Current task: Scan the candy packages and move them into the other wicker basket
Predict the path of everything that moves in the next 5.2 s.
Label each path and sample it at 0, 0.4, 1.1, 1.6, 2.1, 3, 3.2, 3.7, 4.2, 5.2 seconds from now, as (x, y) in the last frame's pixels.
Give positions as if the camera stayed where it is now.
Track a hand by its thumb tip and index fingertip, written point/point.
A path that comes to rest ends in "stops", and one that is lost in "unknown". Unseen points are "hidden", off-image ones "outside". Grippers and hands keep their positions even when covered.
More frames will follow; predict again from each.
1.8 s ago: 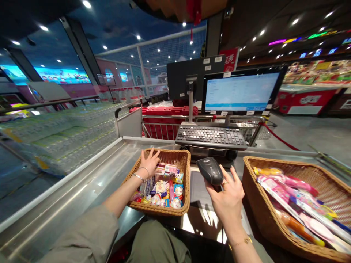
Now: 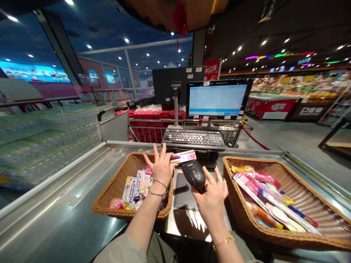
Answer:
black handheld barcode scanner: (194, 174) (193, 174) (204, 173) (224, 173) (245, 176) (298, 188) (317, 194) (327, 198) (309, 191) (218, 172)
flat pink candy package: (183, 156) (183, 157) (189, 157) (203, 157) (217, 159) (243, 172) (249, 176) (268, 184) (262, 182) (288, 212)
left hand: (176, 163)/(174, 156) (176, 163)/(174, 156) (183, 164)/(179, 156) (196, 164)/(192, 156) (211, 166)/(206, 157) (231, 173)/(231, 164) (235, 173)/(238, 166) (263, 188)/(259, 170) (248, 184)/(243, 166) (184, 172)/(181, 164)
right hand: (195, 184)/(196, 181) (195, 185)/(195, 182) (203, 184)/(206, 180) (222, 184)/(226, 177) (242, 186)/(252, 176) (286, 195)/(302, 194) (299, 196)/(319, 201) (309, 199)/(326, 205) (292, 194)/(310, 199) (213, 181)/(220, 177)

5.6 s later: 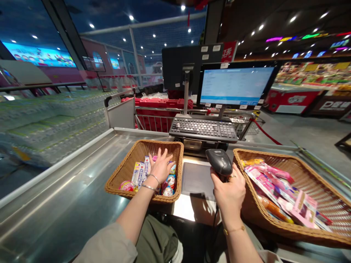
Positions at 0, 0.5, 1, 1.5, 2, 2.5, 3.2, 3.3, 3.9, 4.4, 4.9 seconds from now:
black handheld barcode scanner: (219, 161) (213, 161) stops
white and blue egg-shaped candy: hidden hidden hidden hidden hidden hidden hidden hidden hidden (163, 159) (180, 164)
left hand: (173, 162)/(174, 157) (169, 174)/(167, 168) (174, 190)/(169, 182) (170, 198)/(169, 187) (171, 197)/(168, 186) (158, 178)/(156, 173) (163, 178)/(162, 171) (164, 178)/(161, 170) (161, 176)/(164, 162) (166, 168)/(165, 155) (182, 172)/(180, 157)
right hand: (214, 170)/(220, 168) (207, 169)/(214, 167) (206, 170)/(212, 166) (206, 171)/(213, 167) (207, 170)/(213, 166) (206, 170)/(213, 168) (206, 170)/(212, 167) (206, 170)/(211, 167) (206, 170)/(212, 166) stops

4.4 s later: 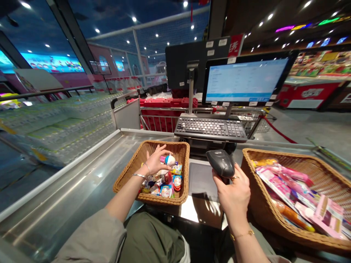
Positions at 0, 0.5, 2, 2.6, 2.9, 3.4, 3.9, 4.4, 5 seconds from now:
black handheld barcode scanner: (220, 163) (222, 163) (225, 164) (222, 166) (223, 167) (223, 169) (223, 170) (223, 170) (220, 171)
white and blue egg-shaped candy: (169, 160) (186, 165) (178, 167) (191, 152) (197, 149) (203, 149) (204, 149) (204, 149) (201, 149)
left hand: (172, 169)/(171, 155) (189, 174)/(186, 158) (180, 174)/(178, 163) (189, 160)/(188, 146) (192, 156)/(194, 143) (197, 156)/(200, 143) (198, 155)/(201, 143) (197, 157)/(200, 143) (194, 156)/(198, 142)
right hand: (215, 172)/(220, 169) (217, 173)/(222, 169) (221, 174)/(224, 171) (220, 176)/(225, 169) (222, 178)/(225, 173) (225, 181)/(226, 175) (226, 182)/(226, 174) (227, 183)/(226, 174) (226, 184)/(223, 174)

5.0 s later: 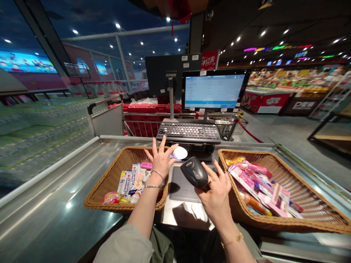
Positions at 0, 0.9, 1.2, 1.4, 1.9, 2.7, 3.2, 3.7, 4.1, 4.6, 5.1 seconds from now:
black handheld barcode scanner: (195, 172) (192, 174) (200, 172) (208, 171) (232, 172) (284, 180) (295, 182) (287, 180) (263, 174) (217, 168) (196, 167)
white and blue egg-shaped candy: (180, 153) (174, 154) (180, 153) (186, 154) (202, 156) (225, 160) (238, 156) (227, 158) stops
left hand: (173, 160)/(177, 146) (168, 159)/(172, 146) (176, 158)/(179, 145) (182, 159)/(186, 145) (199, 161)/(202, 147) (224, 165)/(230, 151) (239, 162)/(242, 147) (236, 162)/(229, 145) (220, 162)/(214, 145) unknown
right hand: (200, 184)/(197, 175) (198, 185)/(197, 177) (204, 184)/(205, 175) (211, 184)/(213, 176) (232, 183)/(236, 176) (270, 186)/(305, 180) (282, 187)/(310, 185) (274, 185)/(301, 181) (253, 180)/(273, 173) (214, 177)/(220, 169) (194, 177)/(197, 173)

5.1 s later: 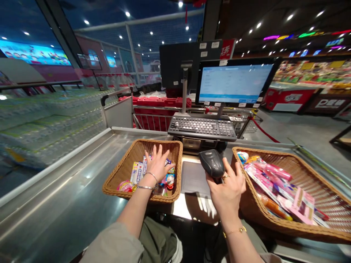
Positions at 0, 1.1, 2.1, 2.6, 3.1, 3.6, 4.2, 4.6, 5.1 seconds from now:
pink candy stick with green end: hidden (163, 181) (155, 168) (156, 170) (157, 170) (157, 169) (159, 172) (162, 173) (159, 168)
left hand: (173, 164)/(169, 151) (157, 176)/(165, 175) (150, 165)/(149, 164) (151, 168)/(150, 163) (153, 167)/(152, 166) (154, 166)/(151, 167) (158, 167)/(158, 160) (156, 177)/(161, 170) (155, 167)/(156, 166)

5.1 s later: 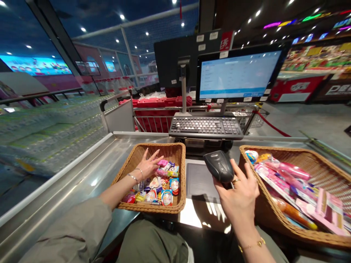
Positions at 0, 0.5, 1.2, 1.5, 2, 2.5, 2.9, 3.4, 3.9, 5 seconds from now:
black handheld barcode scanner: (219, 167) (218, 167) (223, 170) (228, 171) (229, 172) (228, 173) (227, 173) (229, 173) (247, 175) (345, 191)
pink candy stick with green end: (163, 172) (166, 157) (184, 149) (195, 149) (203, 149) (204, 149) (203, 149) (205, 149) (215, 149) (266, 157)
left hand: (158, 172)/(159, 170) (161, 161)/(161, 156) (179, 156)/(178, 151) (191, 156)/(189, 150) (199, 156)/(197, 151) (201, 156)/(198, 151) (200, 156)/(197, 151) (201, 156)/(198, 151) (212, 157)/(209, 151) (260, 164)/(255, 155)
right hand: (219, 177)/(221, 173) (218, 178)/(221, 177) (224, 181)/(226, 178) (228, 182)/(231, 178) (230, 184)/(233, 179) (230, 186)/(232, 178) (231, 186)/(230, 178) (234, 187)/(234, 177) (250, 189)/(252, 179) (328, 198)/outside

